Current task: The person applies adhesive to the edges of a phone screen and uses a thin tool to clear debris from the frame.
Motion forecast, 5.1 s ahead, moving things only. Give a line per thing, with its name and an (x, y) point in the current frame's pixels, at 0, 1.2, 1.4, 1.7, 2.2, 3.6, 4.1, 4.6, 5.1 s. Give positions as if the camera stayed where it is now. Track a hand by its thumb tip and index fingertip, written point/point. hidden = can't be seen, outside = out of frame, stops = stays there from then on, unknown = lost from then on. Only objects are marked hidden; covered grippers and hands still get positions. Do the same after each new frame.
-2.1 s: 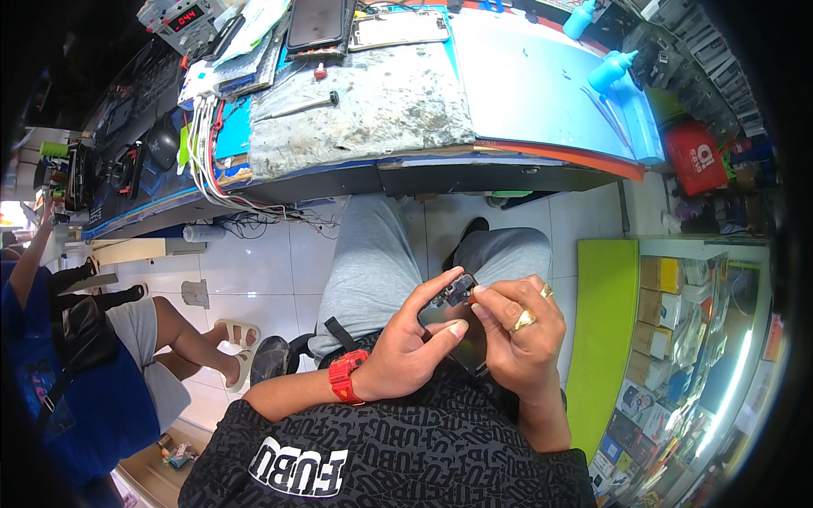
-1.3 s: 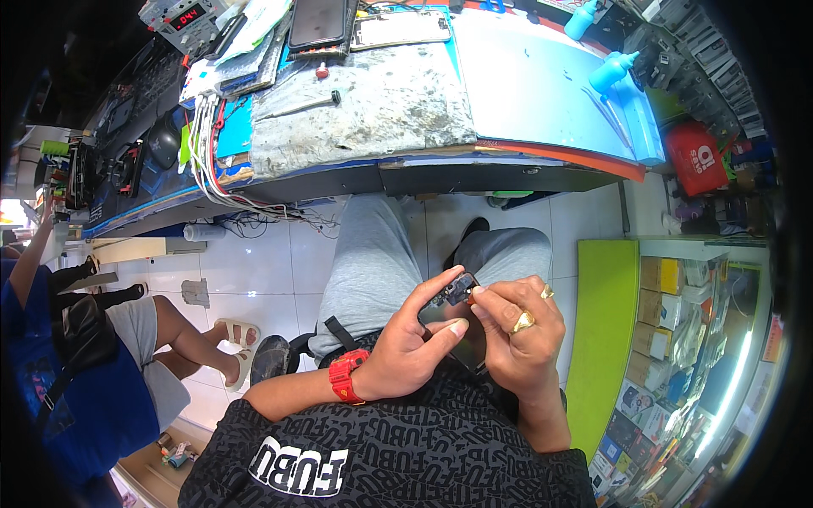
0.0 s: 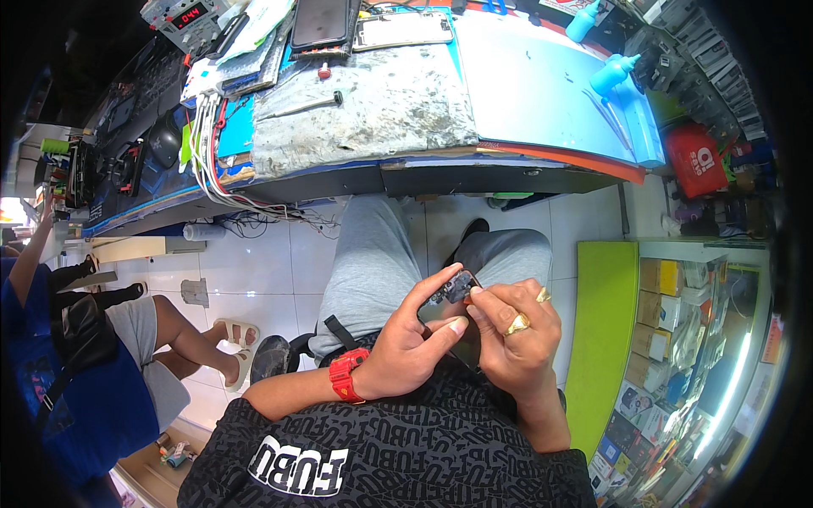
phone screen assembly: (453, 310) (454, 310) (454, 310) (454, 311) (454, 310) (452, 307) (440, 298) (437, 224) (473, 193)
orange-handled screwdriver: hidden hidden hidden hidden hidden (463, 306) (587, 180) (540, 92) (540, 92)
left hand: (458, 328)/(456, 267) (458, 330)/(457, 268) (458, 330)/(457, 267) (459, 330)/(458, 267) (458, 328)/(458, 266) (459, 326)/(457, 262) (431, 278)/(430, 249) (438, 191)/(433, 172) (470, 163)/(461, 152)

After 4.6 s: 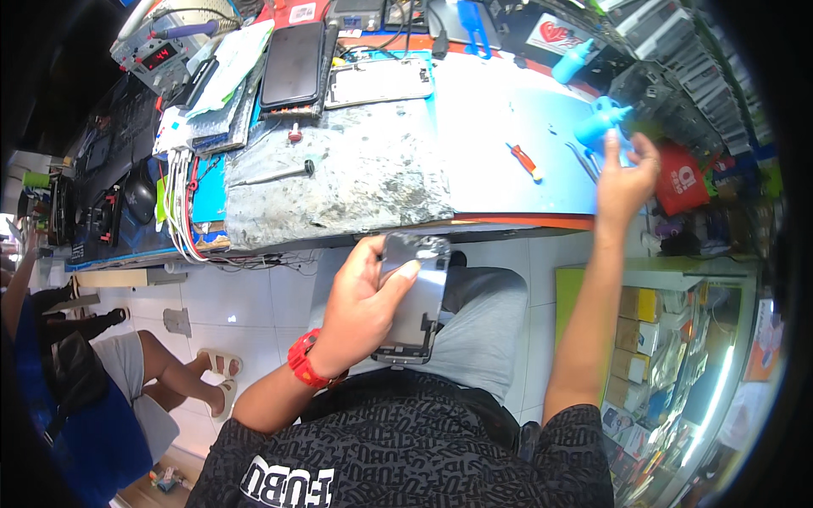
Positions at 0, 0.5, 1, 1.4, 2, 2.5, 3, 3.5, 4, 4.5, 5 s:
phone screen assembly: (412, 298) (448, 264) (452, 259) (446, 263) (435, 260) (438, 257) (439, 255) (440, 255) (436, 259) (430, 288) (450, 265)
orange-handled screwdriver: (523, 159) (523, 159) (523, 159) (490, 185) (456, 144) stops
blue needle-tip squeeze bottle: (600, 123) (585, 136) (550, 128) (554, 126) (552, 125) (558, 122) (498, 170) (497, 170) (542, 145) (602, 115) (593, 115)
left hand: (413, 267)/(409, 245) (447, 232)/(439, 218) (451, 226)/(443, 208) (445, 229)/(436, 212) (434, 228)/(426, 212) (441, 224)/(431, 211) (438, 224)/(431, 211) (439, 223)/(431, 209) (438, 227)/(429, 210) (432, 259)/(423, 237) (453, 239)/(442, 215)
right hand: (602, 132)/(626, 134) (572, 145)/(618, 139) (564, 151)/(569, 122) (501, 204)/(509, 193) (565, 137)/(549, 113) (565, 138)/(556, 108) (526, 178)/(505, 154) (523, 179)/(507, 156) (550, 166)/(550, 130) (587, 115)/(613, 105) (589, 178)/(591, 169)

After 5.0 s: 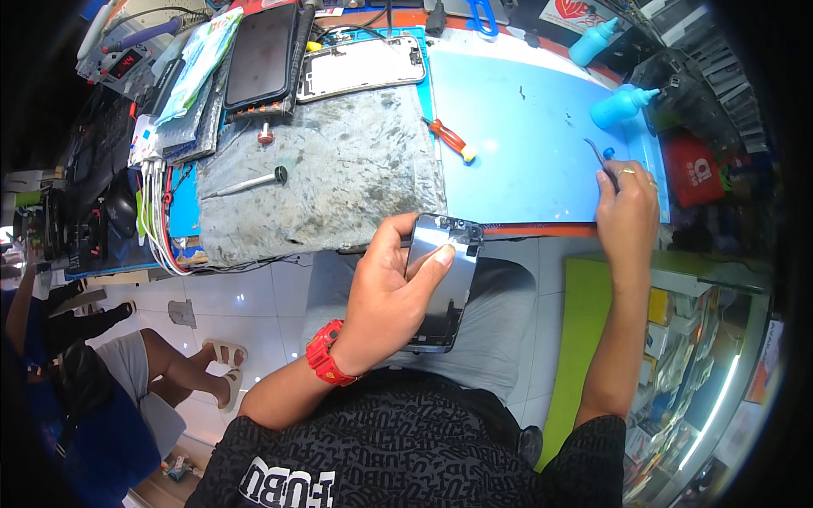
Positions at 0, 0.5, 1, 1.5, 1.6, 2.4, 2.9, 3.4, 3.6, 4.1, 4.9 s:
curved metal tweezers: (603, 165) (599, 160) (501, 206) (495, 209) (495, 209) (489, 206) (492, 208) (491, 207) (492, 207) (490, 206) (486, 203)
left hand: (447, 253)/(435, 223) (452, 244)/(433, 198) stops
right hand: (606, 176)/(609, 166) (606, 169)/(610, 162) (521, 224)/(502, 199) (513, 226)/(495, 203) stops

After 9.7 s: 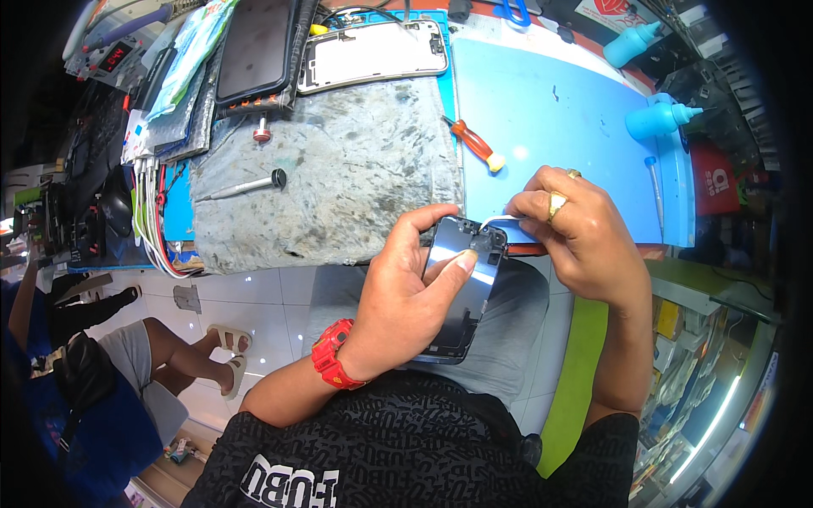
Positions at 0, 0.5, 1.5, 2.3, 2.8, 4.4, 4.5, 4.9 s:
phone screen assembly: (459, 288) (459, 288) (458, 288) (445, 287) (446, 287) (448, 290) (448, 290) (442, 310)
curved metal tweezers: (507, 217) (509, 222) (511, 217) (514, 227) (509, 226) (506, 229) (506, 229) (543, 238)
right hand: (535, 225)/(519, 213) (539, 230)/(521, 217) (536, 227)/(520, 213) (538, 234)/(519, 218) (533, 237)/(514, 220) (530, 232)/(516, 220) (531, 233)/(517, 221) (543, 252)/(544, 233)

